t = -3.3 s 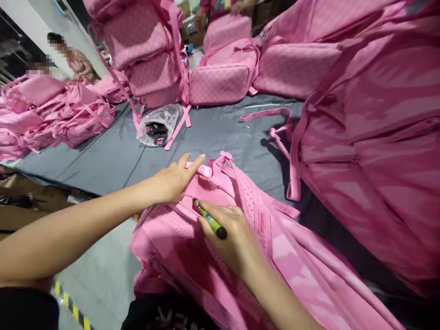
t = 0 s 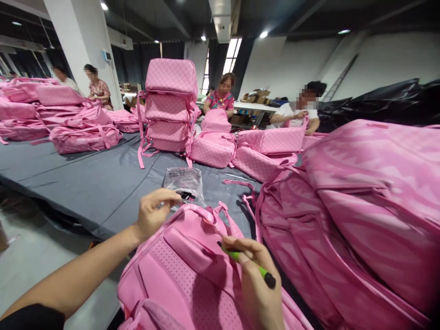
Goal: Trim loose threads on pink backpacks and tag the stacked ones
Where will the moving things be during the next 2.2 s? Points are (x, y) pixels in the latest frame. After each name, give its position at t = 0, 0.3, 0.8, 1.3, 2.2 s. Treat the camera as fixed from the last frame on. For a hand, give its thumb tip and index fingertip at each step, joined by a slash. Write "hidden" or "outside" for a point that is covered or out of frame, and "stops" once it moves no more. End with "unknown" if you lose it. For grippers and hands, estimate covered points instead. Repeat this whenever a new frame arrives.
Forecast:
pink patterned backpack: (192, 280) (192, 280) (199, 300) (198, 305) (196, 294)
green pen-shaped thread burner: (249, 264) (233, 295) (230, 240) (194, 244) (180, 223)
small black tag: (172, 202) (212, 254) (210, 234) hidden hidden
left hand: (174, 202)/(180, 200) (195, 264)/(207, 268) (178, 237)/(171, 210) (177, 242)/(173, 215) (170, 240)/(169, 216)
right hand: (237, 248)/(230, 241) (232, 257)/(213, 259) (220, 237)/(215, 232) (196, 247)/(193, 247) (176, 232)/(180, 231)

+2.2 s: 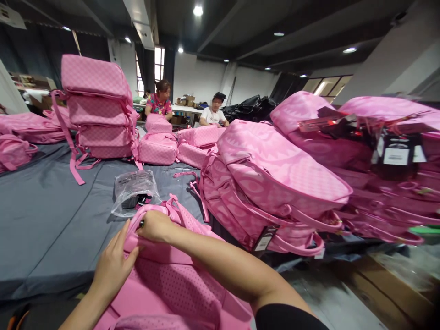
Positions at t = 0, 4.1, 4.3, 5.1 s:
pink patterned backpack: (278, 174) (156, 258) (173, 273) (170, 257)
green pen-shaped thread burner: (142, 223) hidden hidden (217, 255)
right hand: (139, 233)/(144, 231) (208, 286)/(214, 296) (237, 281)/(233, 280) (214, 261)/(213, 249)

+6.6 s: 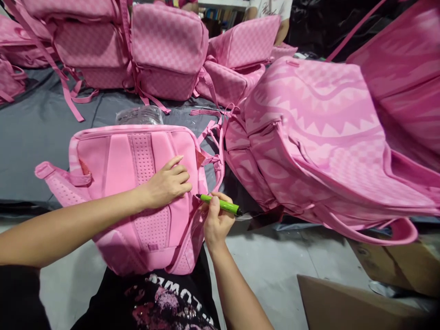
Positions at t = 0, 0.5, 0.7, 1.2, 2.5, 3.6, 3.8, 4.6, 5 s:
pink patterned backpack: (141, 197) (142, 197) (143, 196) (148, 201) (168, 270) (187, 238) (186, 233) (178, 232) (180, 227)
green pen-shaped thread burner: (219, 204) (213, 195) (213, 193) (216, 189) (182, 237) (189, 241) (182, 240) (195, 214) (196, 212)
left hand: (189, 189)/(185, 188) (190, 189)/(185, 188) (191, 190)/(185, 188) (191, 189)/(186, 188) (152, 215)/(157, 204) (172, 198)/(178, 151) (171, 194)/(175, 152) (168, 190)/(173, 154) (175, 190)/(196, 156)
right hand: (214, 198)/(213, 195) (205, 191)/(204, 191) (205, 190)/(204, 191) (202, 187)/(201, 189) (178, 227)/(161, 220) (180, 238)/(170, 228) (174, 239)/(164, 229) (185, 215)/(177, 210) (191, 213)/(179, 204)

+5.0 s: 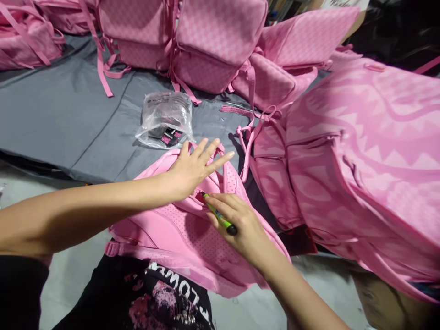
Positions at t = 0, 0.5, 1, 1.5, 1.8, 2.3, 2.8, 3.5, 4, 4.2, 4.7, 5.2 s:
pink patterned backpack: (196, 225) (199, 223) (195, 221) (191, 220) (191, 218) (189, 217) (190, 218) (190, 218) (190, 215) (194, 221) (200, 228) (213, 249)
green pen-shaped thread burner: (219, 214) (236, 225) (214, 212) (223, 201) (216, 201) (211, 198) (208, 200) (210, 204) (221, 213) (213, 224) (189, 229) (191, 238)
left hand: (195, 185)/(230, 154) (194, 179)/(225, 152) (194, 176)/(222, 148) (195, 175)/(220, 146) (196, 175)/(219, 145) (195, 174)/(218, 144) (195, 174)/(218, 144) (193, 176)/(217, 145) (192, 180)/(216, 147) (192, 182)/(217, 146) (194, 183)/(222, 153) (176, 201)/(176, 192)
right hand: (212, 213)/(202, 201) (236, 206)/(218, 193) (220, 205)/(204, 195) (210, 199)/(205, 193) (206, 202)/(200, 194) (201, 198)/(197, 194) (201, 197)/(197, 194) (200, 196)/(198, 193) (211, 208)/(200, 202) (212, 220)/(201, 201) (189, 236)/(186, 221) (198, 238)/(183, 210)

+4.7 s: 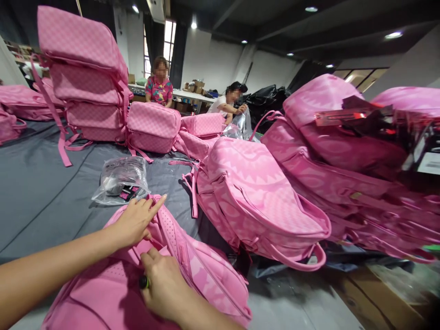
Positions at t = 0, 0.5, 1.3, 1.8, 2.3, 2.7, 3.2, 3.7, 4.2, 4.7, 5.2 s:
pink patterned backpack: (155, 275) (164, 290) (158, 278) (158, 279) (159, 279) (158, 277) (159, 277) (160, 286) (168, 283) (167, 281) (168, 277)
green pen-shaped thread burner: (145, 280) (146, 289) (143, 280) (144, 279) (145, 282) (147, 277) (119, 277) (113, 296) (133, 281) (132, 275) (131, 271)
left hand: (148, 230)/(164, 199) (126, 249)/(127, 241) (121, 259)/(122, 254) (124, 260)/(116, 255) (118, 261)/(117, 257) (103, 270)/(98, 263) (115, 240)/(134, 203) (113, 248)/(135, 200) (120, 239)/(140, 205) (120, 235)/(140, 204) (117, 233)/(143, 203)
right hand: (145, 288)/(141, 273) (153, 287)/(137, 260) (150, 286)/(136, 266) (151, 284)/(137, 268) (152, 285)/(136, 267) (153, 277)/(137, 265) (120, 288)/(115, 269) (120, 301)/(114, 268) (140, 276)/(128, 254) (139, 262)/(128, 245) (138, 257)/(133, 250)

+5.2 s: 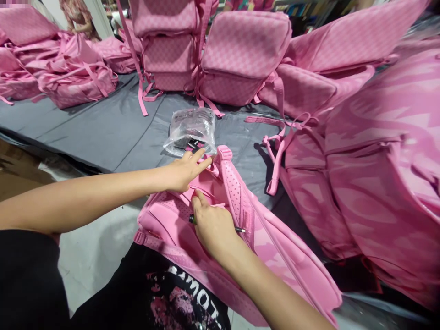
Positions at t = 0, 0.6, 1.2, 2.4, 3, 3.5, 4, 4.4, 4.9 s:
pink patterned backpack: (232, 243) (229, 240) (222, 236) (216, 230) (216, 231) (217, 231) (218, 232) (222, 229) (224, 207)
green pen-shaped thread burner: (195, 219) (195, 214) (250, 206) (196, 196) (197, 196) (195, 196) (198, 197) (199, 194) (195, 193)
left hand: (184, 182)/(212, 160) (184, 183)/(205, 151) (183, 182)/(206, 151) (185, 184)/(205, 152) (184, 184)/(204, 153) (184, 183)/(205, 153) (183, 181)/(205, 153) (185, 180)/(205, 152) (194, 154)/(199, 147)
right hand: (202, 210)/(196, 202) (202, 206)/(198, 202) (226, 195)/(232, 191) (191, 193)/(190, 186) (189, 194)/(188, 187) (190, 192)/(189, 186) (191, 192)/(191, 186) (189, 192)/(187, 185) (193, 195)/(188, 192)

